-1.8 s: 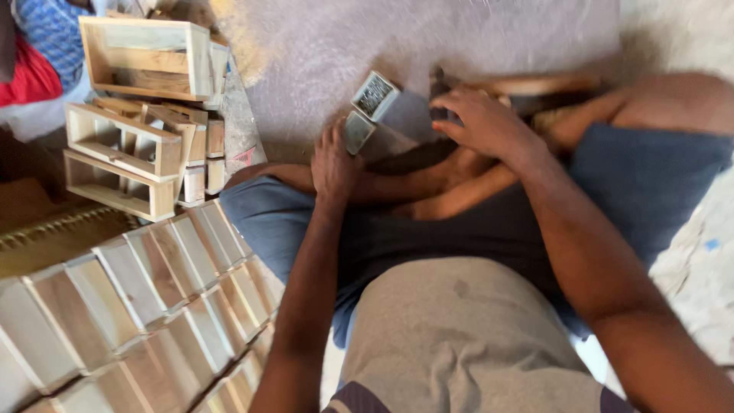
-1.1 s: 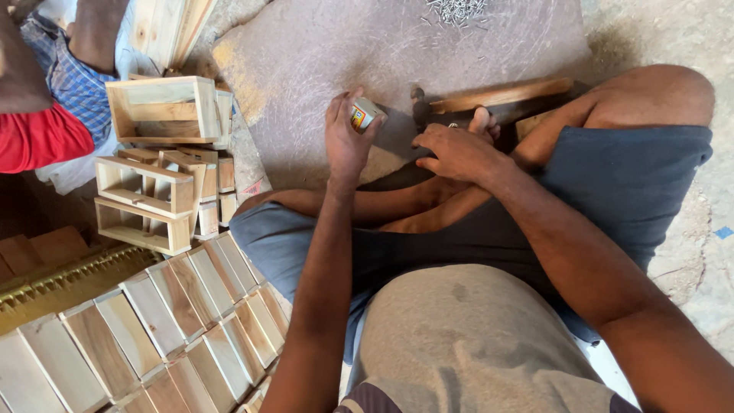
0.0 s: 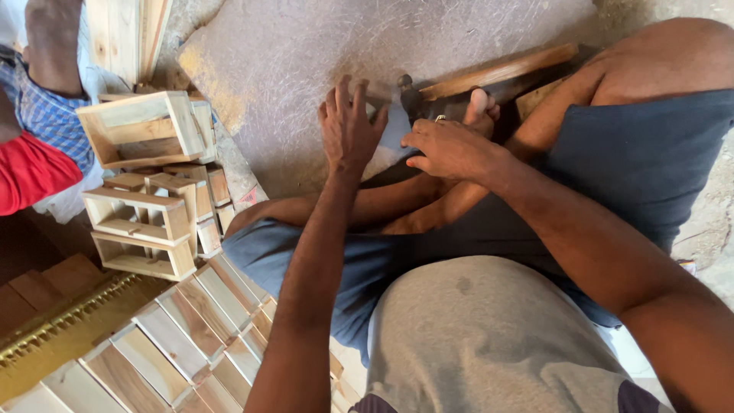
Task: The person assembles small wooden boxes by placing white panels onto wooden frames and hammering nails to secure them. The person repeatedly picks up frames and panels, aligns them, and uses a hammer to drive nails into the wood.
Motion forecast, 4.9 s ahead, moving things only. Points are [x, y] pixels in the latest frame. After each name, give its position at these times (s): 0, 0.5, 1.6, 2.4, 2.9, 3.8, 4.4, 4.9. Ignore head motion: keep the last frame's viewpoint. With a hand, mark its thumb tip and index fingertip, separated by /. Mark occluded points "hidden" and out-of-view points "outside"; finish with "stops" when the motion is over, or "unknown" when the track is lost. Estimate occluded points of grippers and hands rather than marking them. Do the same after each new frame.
small cardboard nail box: [368, 112] hidden hidden [308, 341] stops
wooden-handled hammer: [484, 76] [484, 76] [438, 117] [435, 214] [475, 239] [394, 113] [489, 186] [465, 49]
open wooden box frame: [142, 130] [142, 130] hidden [159, 144] [318, 125] [289, 88] [300, 118] [322, 109]
left hand: [384, 112]/[361, 83] [377, 111]/[362, 90] [302, 324]/[281, 325] [219, 149]/[204, 144] [377, 226]/[380, 206] [269, 128]/[230, 118] [303, 128]/[279, 72] [313, 109]/[307, 56]
right hand: [407, 167]/[402, 145] [409, 162]/[402, 140] [472, 106]/[471, 69] [465, 188]/[463, 147] [383, 160]/[395, 82] [462, 152]/[503, 45] [521, 174]/[586, 75] [494, 134]/[503, 107]

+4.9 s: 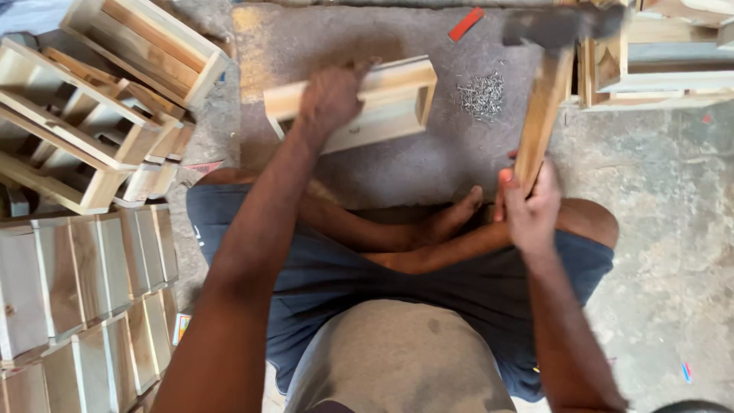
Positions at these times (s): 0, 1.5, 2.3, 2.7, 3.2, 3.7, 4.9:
wooden-handled hammer: [544, 106] [498, 156] [441, 229] stops
open wooden box frame: [351, 106] [362, 116] [367, 141] [371, 143] [370, 141] [373, 137] [370, 143]
stack of white panels: outside outside outside outside outside outside [710, 252]
left hand: [350, 100]/[369, 64] [379, 128]/[370, 96] [384, 141]/[375, 113] [389, 146]/[380, 118] [390, 144]/[380, 116] [392, 143]/[382, 117] [334, 162]/[320, 128]
right hand: [504, 170]/[508, 160] [496, 194]/[494, 197] outside outside outside outside/[425, 2] [697, 314]/[703, 306]

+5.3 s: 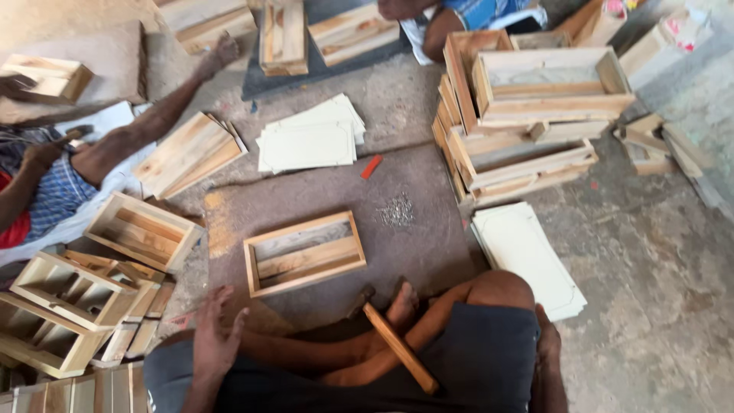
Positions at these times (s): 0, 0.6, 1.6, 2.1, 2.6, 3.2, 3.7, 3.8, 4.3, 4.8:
open wooden box frame: [305, 254] [302, 250] [282, 246] [282, 246] hidden hidden hidden hidden hidden hidden
stack of white panels: [528, 259] [497, 242] [487, 233] stops
white panel with black underside: hidden hidden [564, 256] [285, 231] [294, 237] [287, 242] [282, 223] [281, 225] [281, 222] [274, 219]
left hand: [245, 309]/[227, 284] [257, 274]/[242, 259] [224, 254]/[211, 240] [237, 243]/[218, 223] [247, 278]/[256, 216] [245, 276]/[233, 236] [244, 265]/[229, 242] [245, 268]/[229, 245] [278, 242]/[262, 212] [365, 200]/[362, 201]
right hand: [547, 311]/[536, 300] [510, 290]/[514, 254] [589, 342]/[496, 279] [320, 258]/[304, 214] [328, 254]/[305, 212] [329, 253]/[325, 224] [330, 238]/[329, 223] [330, 240]/[329, 224] [332, 239]/[331, 226] [337, 234]/[339, 223]

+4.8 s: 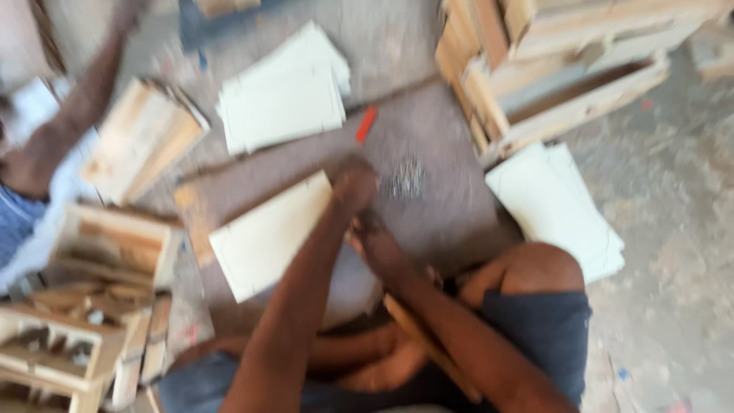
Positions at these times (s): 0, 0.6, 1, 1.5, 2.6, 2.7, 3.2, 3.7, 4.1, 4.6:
wooden-handled hammer: [427, 342] [427, 342] [427, 342] [427, 330] [379, 255] [391, 248] [407, 306] [401, 306] [404, 306] [402, 299]
white panel with black underside: [276, 235] [281, 242] [281, 238] [280, 243] [283, 244] [282, 242] [300, 236] [297, 225] stops
left hand: [375, 186]/[372, 186] [300, 234]/[302, 224] [324, 247]/[319, 242] [331, 246]/[330, 244] [332, 252]/[311, 213] [332, 252]/[310, 212] [291, 286]/[273, 223] [370, 190]/[369, 193] [379, 194]/[382, 199] [382, 193]/[382, 196]
right hand: [351, 242]/[351, 230] [346, 245]/[344, 231] [347, 247]/[342, 231] [400, 335]/[402, 305] [380, 277]/[389, 263] [389, 278]/[397, 262] [398, 320]/[410, 322] [395, 319]/[406, 318] [393, 312]/[406, 316] [393, 309]/[406, 312]

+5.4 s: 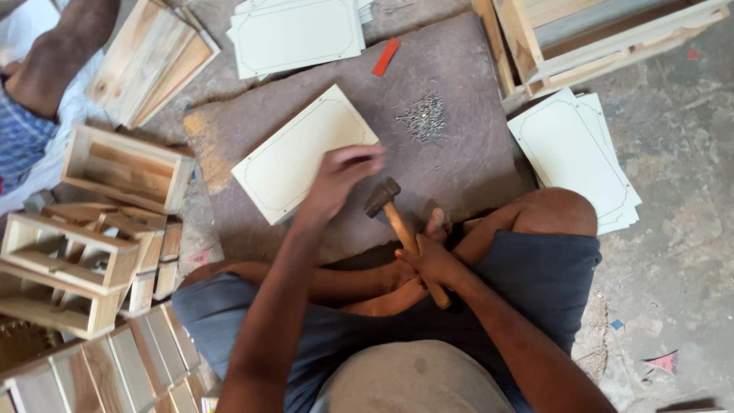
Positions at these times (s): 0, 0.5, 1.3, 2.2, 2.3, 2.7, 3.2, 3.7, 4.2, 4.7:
wooden-handled hammer: [407, 241] [401, 238] [314, 222] [330, 220] [325, 219] [321, 215] [328, 218] [332, 213] [335, 218] [336, 220]
white panel with black underside: [305, 154] [305, 154] [295, 153] [300, 154] [302, 155] [312, 156] [301, 163] [296, 166] stops
left hand: [375, 166]/[381, 155] [249, 214]/[249, 210] [285, 210]/[281, 208] [287, 210]/[285, 208] [288, 210]/[285, 205] [290, 208]/[286, 204] [278, 220]/[248, 179] [278, 209]/[277, 203] [249, 204]/[249, 194] [277, 204]/[272, 202]
right hand: [398, 249]/[410, 247] [395, 249]/[398, 250] [321, 246]/[331, 229] [336, 247]/[344, 235] [330, 244]/[337, 229] [330, 239]/[339, 228] [339, 242]/[343, 225] [337, 238]/[345, 227] [341, 245]/[353, 237] [345, 244]/[357, 231]

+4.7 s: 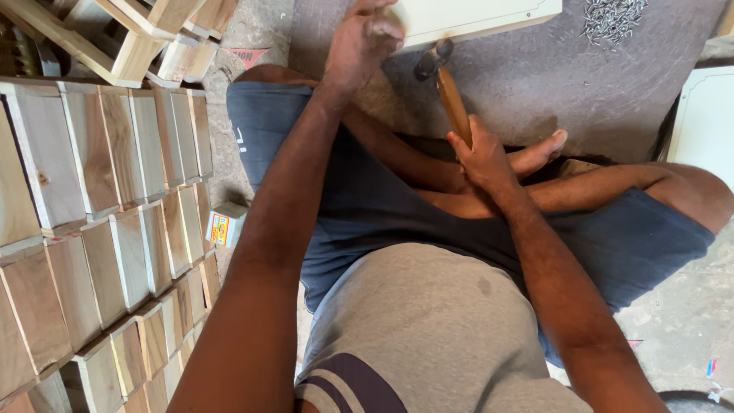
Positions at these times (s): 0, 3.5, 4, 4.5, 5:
wooden-handled hammer: [452, 101] [458, 42] [527, 96] [502, 168] [500, 165]
white panel with black underside: [470, 9] hidden hidden [441, 15] [438, 4]
right hand: [449, 133]/[462, 126] [435, 72]/[438, 62] [500, 134]/[509, 121] [490, 182]/[494, 188] [485, 176]/[491, 184]

